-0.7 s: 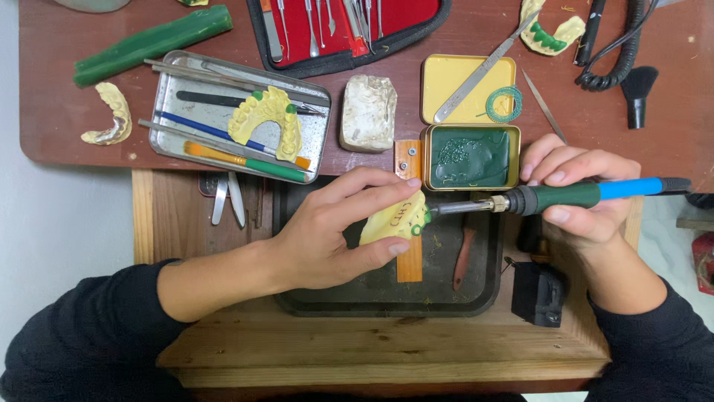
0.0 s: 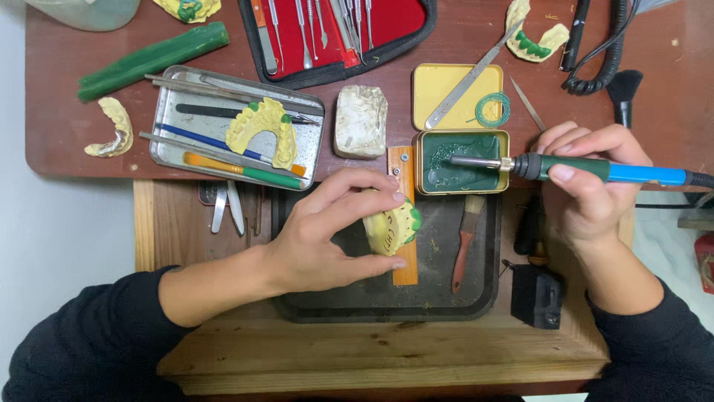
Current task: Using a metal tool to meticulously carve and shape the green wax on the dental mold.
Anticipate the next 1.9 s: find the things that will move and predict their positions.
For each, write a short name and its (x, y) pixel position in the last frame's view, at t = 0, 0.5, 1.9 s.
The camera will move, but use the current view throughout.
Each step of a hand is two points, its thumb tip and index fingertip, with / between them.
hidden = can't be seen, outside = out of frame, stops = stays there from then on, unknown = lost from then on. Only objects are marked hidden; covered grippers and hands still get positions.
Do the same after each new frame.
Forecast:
blue and green soldering iron: (580, 170) (569, 169) (575, 184)
right hand: (556, 169)/(570, 156) (540, 163)/(556, 156) (562, 193)/(569, 169)

